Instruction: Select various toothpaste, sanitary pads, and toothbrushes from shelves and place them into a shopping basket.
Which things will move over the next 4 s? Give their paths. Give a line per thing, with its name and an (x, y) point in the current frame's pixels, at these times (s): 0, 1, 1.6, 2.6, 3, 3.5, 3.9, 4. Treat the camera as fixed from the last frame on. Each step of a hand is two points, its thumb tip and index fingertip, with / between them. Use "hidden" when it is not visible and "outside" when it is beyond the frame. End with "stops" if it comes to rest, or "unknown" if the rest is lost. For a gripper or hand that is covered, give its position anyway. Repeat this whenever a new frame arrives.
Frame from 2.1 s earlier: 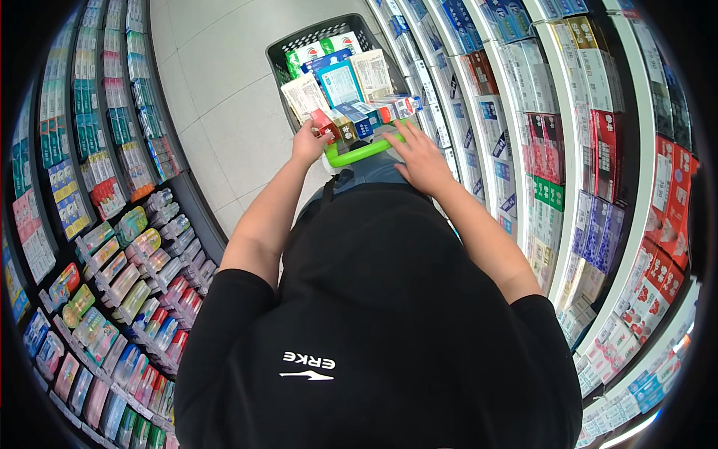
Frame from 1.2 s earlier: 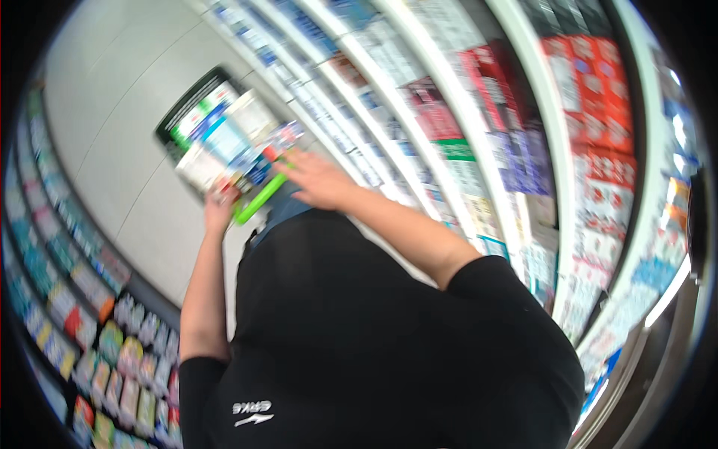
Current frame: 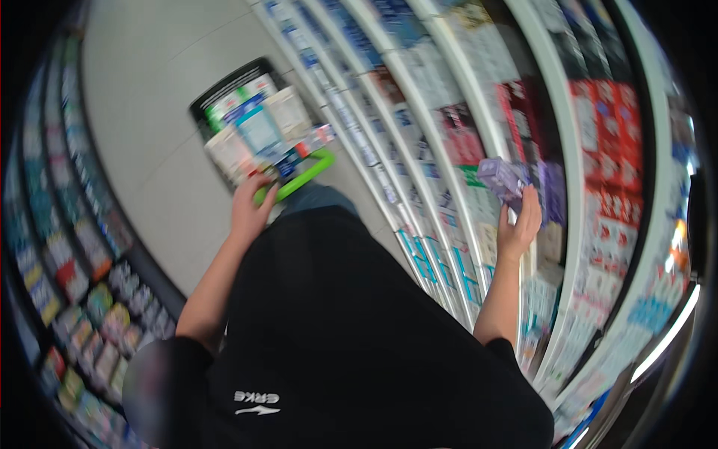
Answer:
black shopping basket with green handle: (256, 129) (248, 142) (250, 137) (285, 157) (308, 178) (334, 208) (357, 237) (363, 246)
purple toothpaste box: (505, 182) (230, 184) (249, 179) (260, 204) stops
left hand: (274, 191)/(268, 180) (236, 177)/(235, 187) (253, 183)/(237, 181) (324, 223)/(315, 211) (346, 243)/(338, 230) (362, 253)/(348, 244) (375, 278)/(357, 273) (377, 286)/(360, 280)
right hand: (506, 205)/(524, 188) (312, 188)/(304, 170) (315, 184)/(303, 168) (339, 204)/(329, 196) (358, 222)/(354, 214) (371, 237)/(366, 232) (386, 270)/(379, 256) (390, 279)/(383, 267)

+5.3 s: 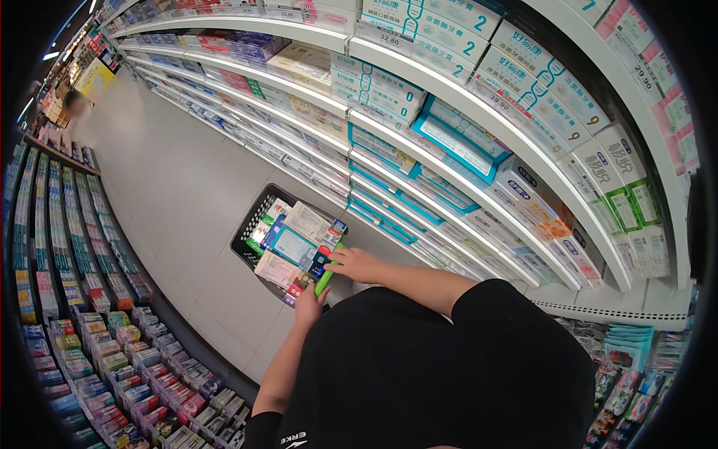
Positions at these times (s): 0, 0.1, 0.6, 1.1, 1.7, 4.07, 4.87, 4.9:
black shopping basket with green handle: (288, 242) (292, 248) (306, 254) (308, 264) (304, 263) (303, 254) (308, 254) (309, 255)
teal and white toothpaste box: (379, 79) (379, 79) (379, 79) (374, 83) (332, 191) (359, 239) stops
orange floral toothpaste box: (538, 200) (538, 200) (538, 200) (538, 200) (538, 200) (525, 190) (531, 189) (532, 190)
left hand: (329, 290)/(316, 293) (334, 293)/(321, 295) (343, 299)/(347, 307) (347, 304)/(349, 309) (349, 301)/(348, 313) (352, 297)/(346, 303) (344, 296)/(339, 302) (344, 297)/(340, 303)
right hand: (342, 272)/(327, 269) (343, 273)/(330, 269) (384, 150)/(380, 126) (406, 106)/(413, 85) (372, 203)/(364, 183) (537, 220)/(551, 203) (543, 219)/(559, 206) (543, 221)/(559, 207)

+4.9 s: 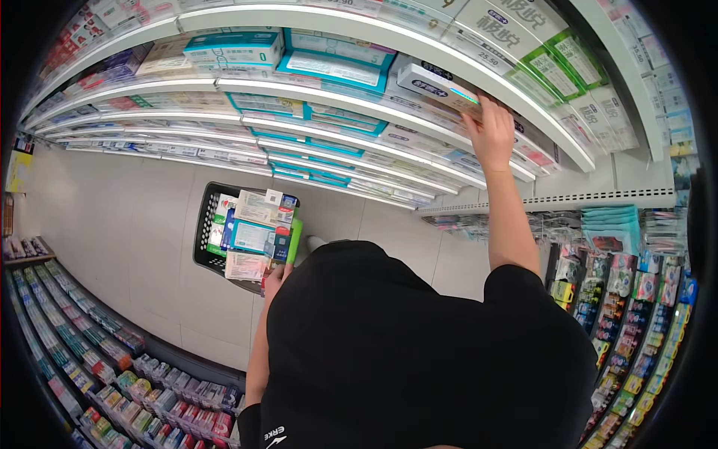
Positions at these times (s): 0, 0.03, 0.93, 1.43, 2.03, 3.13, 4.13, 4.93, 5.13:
black shopping basket with green handle: (245, 236) (246, 236) (245, 235) (245, 235) (245, 235) (245, 248) (258, 256) (296, 258) (299, 257)
orange floral toothpaste box: (442, 88) (444, 89) (276, 276) (290, 285) (260, 199) (306, 215) stops
left hand: (290, 264)/(289, 271) (290, 264)/(291, 271) (240, 273)/(232, 265) (227, 307)/(224, 296) (249, 289)/(239, 289) (300, 284)/(297, 279) (321, 295)/(298, 282) (350, 302)/(331, 303) (349, 299)/(335, 312)
right hand: (467, 116)/(480, 97) (468, 118)/(481, 98) (311, 276)/(287, 252) (287, 280)/(260, 256) (259, 210)/(259, 193) (295, 255)/(305, 246) (326, 259)/(314, 258) (360, 294)/(340, 285) (380, 294)/(359, 284)

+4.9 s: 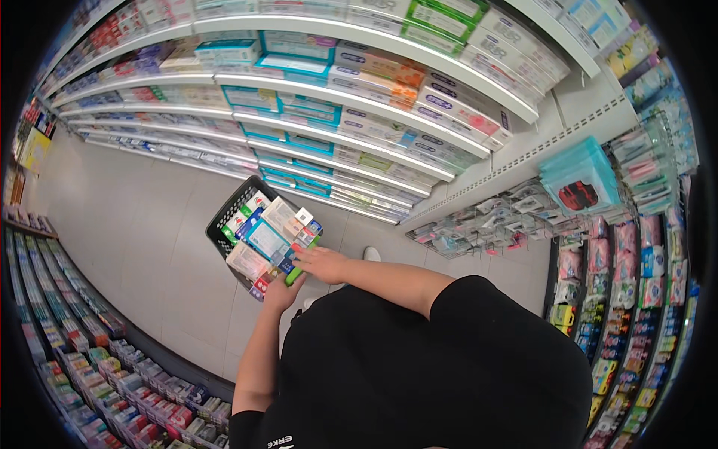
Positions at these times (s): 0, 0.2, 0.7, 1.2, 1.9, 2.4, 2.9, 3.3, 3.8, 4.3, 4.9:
black shopping basket with green handle: (260, 236) (264, 238) (271, 240) (287, 258) (291, 261) (290, 276) stops
white and pink toothpaste box: (462, 107) (462, 107) (462, 107) (459, 96) (454, 82) (380, 207) (335, 275) (306, 263) (316, 257) (312, 256) (318, 258)
left hand: (302, 278)/(287, 282) (303, 276)/(291, 293) (314, 283)/(303, 301) (348, 289)/(336, 309) (356, 286)/(344, 301) (348, 280)/(327, 266) (288, 289)/(289, 278) (275, 302)/(277, 305) (332, 284)/(309, 284) (342, 282)/(321, 284) (334, 286)/(327, 293)
right hand: (314, 273)/(295, 261) (330, 270)/(310, 257) (382, 81)/(387, 65) (377, 68)/(383, 46) (456, 106)/(469, 85) (409, 217)/(406, 194) (379, 264)/(351, 235) (322, 257)/(318, 241) (326, 261)/(324, 254) (322, 260)/(323, 260) (342, 270)/(340, 258)

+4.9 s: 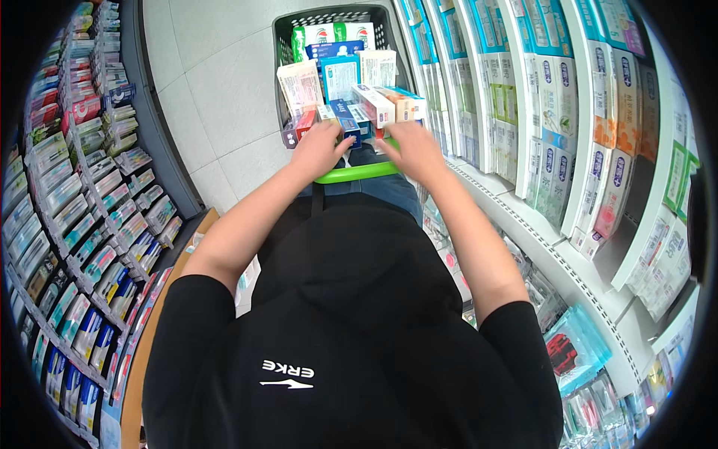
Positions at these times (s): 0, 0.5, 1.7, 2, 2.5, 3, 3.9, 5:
black shopping basket with green handle: (340, 85) (339, 82) (274, 75) (252, 83) (203, 85) (158, 94) (137, 84) (146, 50)
left hand: (354, 142)/(338, 138) (360, 174)/(342, 177) (374, 95)/(360, 97) (356, 82)/(343, 83) (293, 75)/(285, 78) (225, 90)/(212, 96) (337, 198)/(346, 202) (233, 236)/(235, 233)
right hand: (382, 141)/(393, 131) (382, 172)/(382, 165) (370, 63)/(369, 65) (347, 60)/(347, 60) (292, 66)/(294, 61) (224, 84)/(226, 75) (160, 77)/(164, 66) (148, 51)/(155, 43)

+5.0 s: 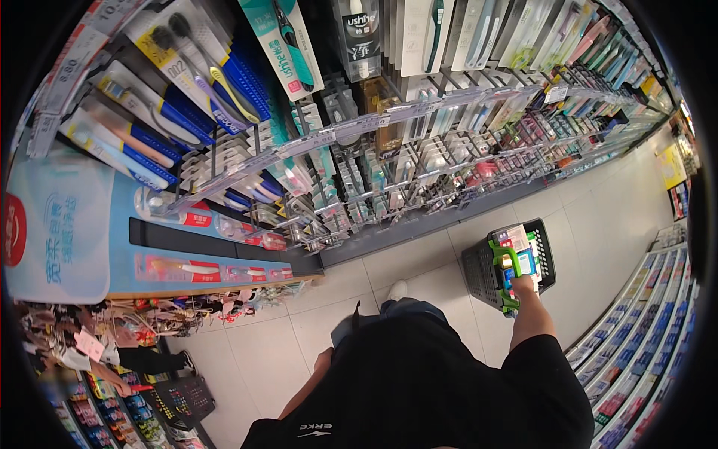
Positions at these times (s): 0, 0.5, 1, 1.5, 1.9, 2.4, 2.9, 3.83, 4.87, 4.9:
black shopping basket with green handle: (509, 265) (491, 275) (461, 282) (446, 284) (434, 287) (437, 291) (431, 298) stops
blue, white and yellow toothbrush pack: (265, 186) (265, 186) (265, 186) (265, 186) (304, 174) (295, 203) (356, 305) (391, 325) (407, 345) (407, 345)
left hand: (335, 353)/(335, 350) (311, 339)/(304, 340) (304, 248)/(301, 239) (271, 197)/(251, 188) (263, 193)/(267, 189) (260, 221)/(269, 222) (350, 294)/(339, 299) (371, 313)/(364, 310) (310, 299)/(305, 301) (308, 300)/(303, 302)
right hand: (512, 282)/(515, 283) (487, 284)/(491, 286) (445, 303)/(453, 306) (418, 330)/(424, 328) (407, 342)/(414, 341) (404, 345)/(412, 345) (388, 351)/(398, 338) (433, 344)/(434, 336) (427, 325)/(428, 323) (427, 326)/(427, 324)

